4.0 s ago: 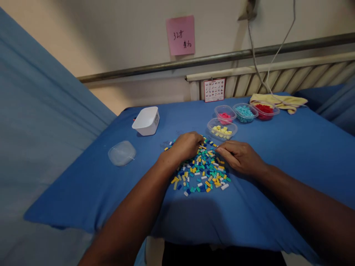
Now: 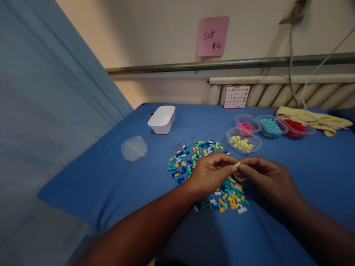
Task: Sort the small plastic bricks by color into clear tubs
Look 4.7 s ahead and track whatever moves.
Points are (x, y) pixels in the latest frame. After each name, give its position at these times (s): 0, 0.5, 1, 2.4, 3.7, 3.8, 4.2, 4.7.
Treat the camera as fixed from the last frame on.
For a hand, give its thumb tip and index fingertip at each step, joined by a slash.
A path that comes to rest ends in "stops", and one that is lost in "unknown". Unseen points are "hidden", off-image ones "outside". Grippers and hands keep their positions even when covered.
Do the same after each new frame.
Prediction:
small pale yellow brick: (237, 165) (235, 163) (236, 164) (228, 163) hidden hidden hidden hidden
left hand: (242, 169)/(239, 166) (237, 166)/(238, 163) (237, 166)/(238, 165) (226, 160)/(228, 154) (204, 142)/(204, 142) (205, 143)/(206, 143) (235, 155)/(235, 154) (239, 159)/(234, 156)
right hand: (238, 166)/(237, 167) (235, 167)/(232, 166) (238, 169)/(235, 167) (233, 168)/(227, 167) (235, 166)/(230, 166) (236, 165)/(231, 166) (235, 160)/(232, 159) (237, 159)/(235, 160)

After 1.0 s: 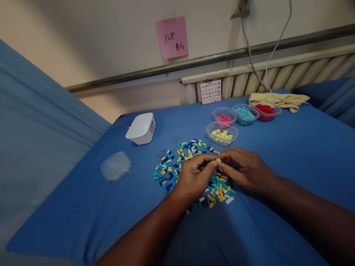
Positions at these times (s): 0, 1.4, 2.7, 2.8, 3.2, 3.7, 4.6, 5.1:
small pale yellow brick: hidden hidden hidden hidden (216, 153) (216, 154) (221, 154) (226, 145)
left hand: (218, 163)/(220, 161) (209, 158)/(211, 151) (189, 144)/(189, 144) (189, 145)/(190, 144) (216, 152)/(216, 150) (219, 156)/(215, 153) (197, 143)/(197, 141) (195, 148)/(198, 149)
right hand: (221, 165)/(218, 163) (217, 165)/(211, 165) (219, 162)/(215, 163) (220, 161)/(216, 162) (216, 157)/(215, 156) (217, 156)/(217, 157) (221, 152)/(224, 153) (229, 146)/(226, 146)

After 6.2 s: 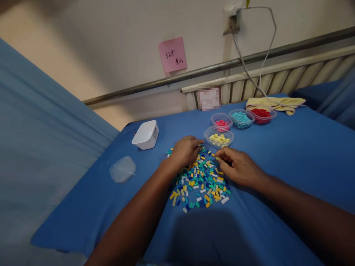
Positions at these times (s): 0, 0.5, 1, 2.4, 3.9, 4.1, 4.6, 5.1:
small pale yellow brick: hidden hidden (190, 154) (203, 158) (214, 160) (214, 162) (222, 148) hidden
left hand: (199, 147)/(203, 144) (196, 149)/(199, 149) (193, 154)/(191, 153) (206, 159)/(203, 160) (217, 161)/(215, 161) (217, 160)/(216, 163) (195, 146)/(197, 146) (190, 146)/(190, 144)
right hand: (219, 162)/(215, 160) (220, 163)/(215, 162) (218, 167)/(216, 167) (209, 163)/(210, 164) (215, 163)/(213, 162) (215, 166)/(212, 162) (223, 152)/(220, 148) (217, 155)/(212, 153)

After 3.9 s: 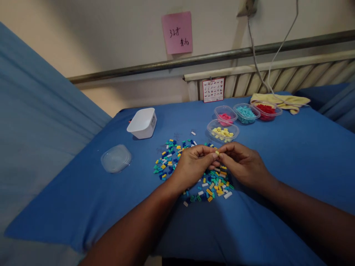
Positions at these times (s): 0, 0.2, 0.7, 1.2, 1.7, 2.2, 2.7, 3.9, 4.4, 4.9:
small pale yellow brick: (217, 153) (218, 155) (226, 142) hidden hidden hidden hidden hidden hidden hidden
small pale yellow brick: hidden hidden hidden hidden hidden hidden hidden (203, 149) (202, 151) (222, 133)
left hand: (221, 154)/(218, 155) (222, 154)/(219, 157) (198, 137)/(199, 139) (193, 137)/(192, 136) (195, 153)/(199, 153) (175, 140)/(178, 136) (176, 141)/(180, 137) (204, 149)/(204, 148) (205, 151)/(202, 147) (175, 135)/(176, 131)
right hand: (218, 156)/(216, 156) (218, 160)/(215, 155) (227, 146)/(224, 142) (220, 149)/(214, 146) (216, 155)/(208, 152) (208, 152)/(203, 151) (197, 152)/(194, 154) (201, 150)/(203, 148) (200, 152)/(203, 151) (220, 137)/(220, 133)

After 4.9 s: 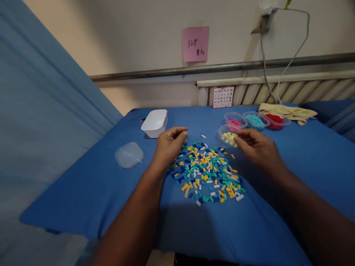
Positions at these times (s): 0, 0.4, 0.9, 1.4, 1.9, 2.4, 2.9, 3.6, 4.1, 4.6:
left hand: (190, 135)/(190, 131) (190, 152)/(197, 152) (201, 154)/(204, 155) (210, 161)/(217, 154) (198, 147)/(202, 145) (197, 151)/(200, 152) (189, 150)/(191, 152) (203, 158)/(206, 154) (221, 164)/(217, 147) (221, 167)/(217, 151)
right hand: (233, 140)/(233, 136) (232, 145)/(227, 143) (227, 151)/(222, 149) (230, 161)/(222, 162) (223, 162)/(218, 164) (220, 161)/(222, 164) (229, 150)/(229, 153) (243, 159)/(242, 160) (242, 157)/(240, 160) (242, 154)/(240, 157)

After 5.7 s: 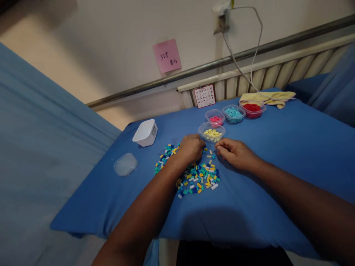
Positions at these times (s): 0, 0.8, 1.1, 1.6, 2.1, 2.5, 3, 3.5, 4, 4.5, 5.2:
pile of mixed-color plastic bricks: (189, 172) (189, 172) (189, 172) (189, 172) (189, 172) (189, 172) (189, 172) (197, 168) (193, 169) (192, 170) (198, 169)
small pale yellow brick: hidden (210, 159) (208, 158) (208, 158) (208, 158) (208, 159) (217, 136) hidden hidden hidden hidden
left hand: (202, 147)/(204, 149) (207, 159)/(211, 160) (208, 158)/(210, 158) (208, 158)/(209, 157) (208, 158)/(209, 157) (209, 159)/(208, 156) (183, 143)/(183, 138) (181, 147)/(180, 140) (203, 165)/(197, 149) (176, 150)/(175, 143) (192, 154)/(186, 145)
right hand: (217, 149)/(216, 151) (208, 161)/(210, 157) (207, 160)/(210, 159) (206, 160)/(211, 159) (206, 159)/(210, 160) (207, 160)/(209, 160) (217, 141)/(215, 133) (219, 149)/(217, 147) (217, 151)/(214, 151) (200, 181)/(190, 167) (212, 159)/(206, 160)

